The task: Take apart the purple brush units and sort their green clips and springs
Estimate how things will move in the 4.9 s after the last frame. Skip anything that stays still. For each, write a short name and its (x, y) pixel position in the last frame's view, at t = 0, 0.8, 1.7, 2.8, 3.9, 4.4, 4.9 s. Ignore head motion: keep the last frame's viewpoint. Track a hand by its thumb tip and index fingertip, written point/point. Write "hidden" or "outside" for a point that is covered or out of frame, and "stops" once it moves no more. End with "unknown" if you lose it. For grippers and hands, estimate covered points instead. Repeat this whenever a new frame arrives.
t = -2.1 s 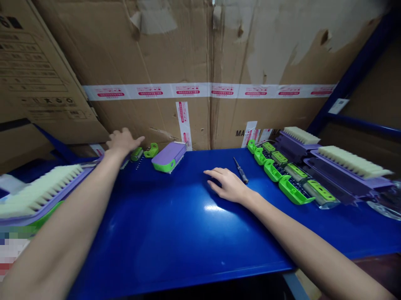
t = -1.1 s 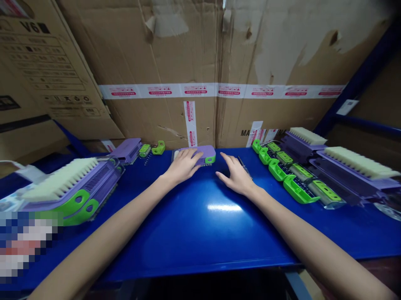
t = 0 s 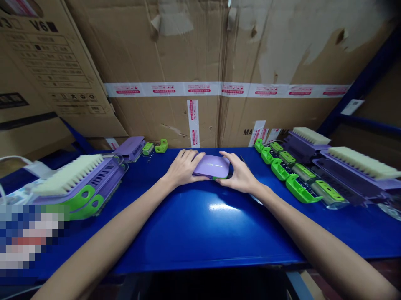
purple brush unit with white bristles: (211, 167) (216, 156) (202, 169) (193, 159) (189, 160) stops
clear plastic cap: (197, 162) (211, 169) (218, 170) (223, 165) stops
dark screwdriver: (245, 163) (245, 163) (245, 163) (238, 154) (219, 162) (219, 163) (227, 154)
small white and green insert: hidden (212, 167) (217, 170) (210, 160) (209, 158) stops
left hand: (208, 179)/(204, 153) (211, 181)/(205, 162) (203, 176)/(202, 154) (208, 162)/(203, 150) (212, 158)/(210, 154) (213, 157)/(210, 155) (213, 153)/(210, 151)
right hand: (217, 180)/(218, 152) (227, 160)/(229, 148) (214, 180)/(212, 152) (240, 158)/(235, 155) (225, 173)/(218, 164) (228, 179)/(217, 157) (233, 166)/(229, 146)

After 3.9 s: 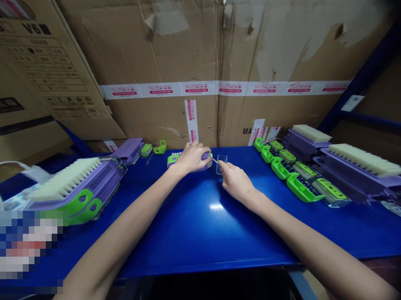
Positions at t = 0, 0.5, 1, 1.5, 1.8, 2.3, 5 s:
clear plastic cap: (221, 164) (221, 164) (221, 164) (221, 164) (222, 169) (226, 157) (138, 163)
dark screwdriver: (219, 163) (218, 164) (226, 154) (240, 157) (241, 158) (240, 159) (238, 161)
small white and green insert: (209, 158) (209, 158) (208, 156) (221, 154) (222, 166) (227, 155) (139, 159)
left hand: (211, 158)/(210, 154) (212, 157)/(209, 155) (212, 154)/(209, 151) (225, 149)/(221, 148) (230, 155)/(223, 154) (228, 159)/(224, 155) (153, 146)/(143, 149)
right hand: (225, 173)/(218, 164) (228, 180)/(216, 157) (233, 166)/(228, 145) (242, 165)/(243, 149) stops

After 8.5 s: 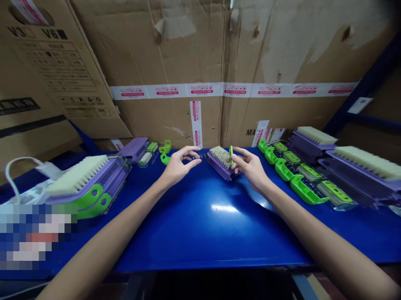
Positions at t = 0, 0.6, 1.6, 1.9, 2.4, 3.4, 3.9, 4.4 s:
purple brush unit with white bristles: (221, 163) (223, 161) (222, 151) stops
green U-shaped end cap: (165, 158) (174, 159) stops
metal coil spring: (202, 156) hidden (188, 158) stops
flat green clip with holes: (231, 154) (222, 168) (216, 164) (186, 145) (174, 148) (146, 155) stops
left hand: (202, 160)/(201, 151) (185, 146)/(182, 156) (211, 165)/(215, 162) (184, 148)/(186, 152) (149, 154)/(143, 158) (199, 176)/(191, 180) (192, 172)/(185, 175) (169, 165)/(171, 165)
right hand: (230, 155)/(230, 148) (222, 174)/(218, 154) (216, 169)/(211, 150) (217, 170)/(215, 152) (219, 170)/(215, 153) (219, 173)/(214, 161) (218, 175)/(213, 168) (218, 174)/(214, 167)

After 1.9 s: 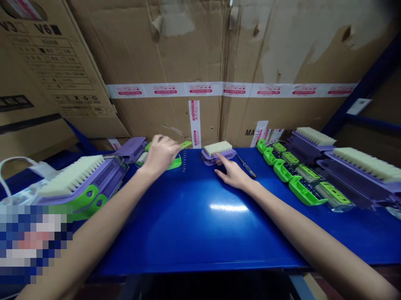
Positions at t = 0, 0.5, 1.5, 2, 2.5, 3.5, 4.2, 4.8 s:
green U-shaped end cap: (175, 163) (175, 163) (175, 163) (175, 163) (172, 160) (160, 153) (157, 158) (157, 158)
flat green clip with holes: (184, 145) (170, 149) (143, 155) stops
left hand: (182, 149)/(184, 152) (146, 154)/(140, 158) (196, 177)/(189, 181) (190, 173)/(183, 176) (166, 166)/(168, 165) (164, 159)/(159, 159) (178, 166)/(179, 166) (152, 150)/(150, 150)
right hand: (216, 170)/(213, 153) (217, 170)/(213, 154) (217, 174)/(212, 162) (217, 175)/(211, 169) (217, 175)/(212, 167) stops

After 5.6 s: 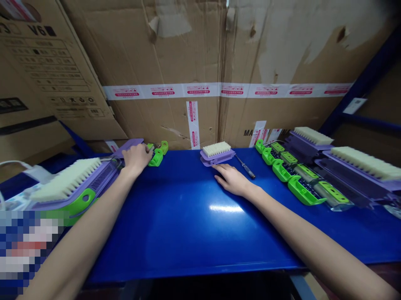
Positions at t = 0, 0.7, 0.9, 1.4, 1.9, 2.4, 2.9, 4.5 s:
purple brush unit with white bristles: (217, 152) (217, 152) (218, 153) (211, 157) (208, 158) (209, 158) (207, 160) hidden
left hand: (153, 150)/(148, 152) (211, 169)/(212, 151) (207, 170)/(209, 157) (204, 166)/(197, 161) (201, 161)/(195, 150) (206, 168)/(200, 156) (209, 168)/(201, 150) unknown
right hand: (216, 176)/(211, 167) (216, 176)/(211, 167) (216, 176)/(211, 167) (222, 168)/(216, 164) (227, 162)/(222, 153) (225, 170)/(221, 155) stops

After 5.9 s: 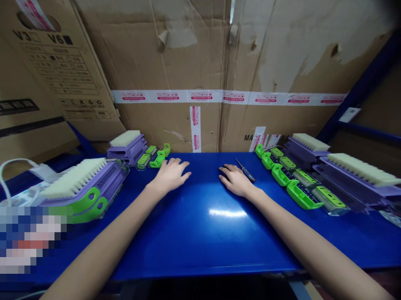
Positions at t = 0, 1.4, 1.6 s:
purple brush unit with green end and clear cap: (81, 184) (129, 159) (190, 161)
left hand: (189, 172)/(188, 164) (151, 171)/(127, 146) (189, 173)/(182, 150)
right hand: (220, 176)/(219, 168) (220, 176)/(219, 168) (223, 175)/(222, 158)

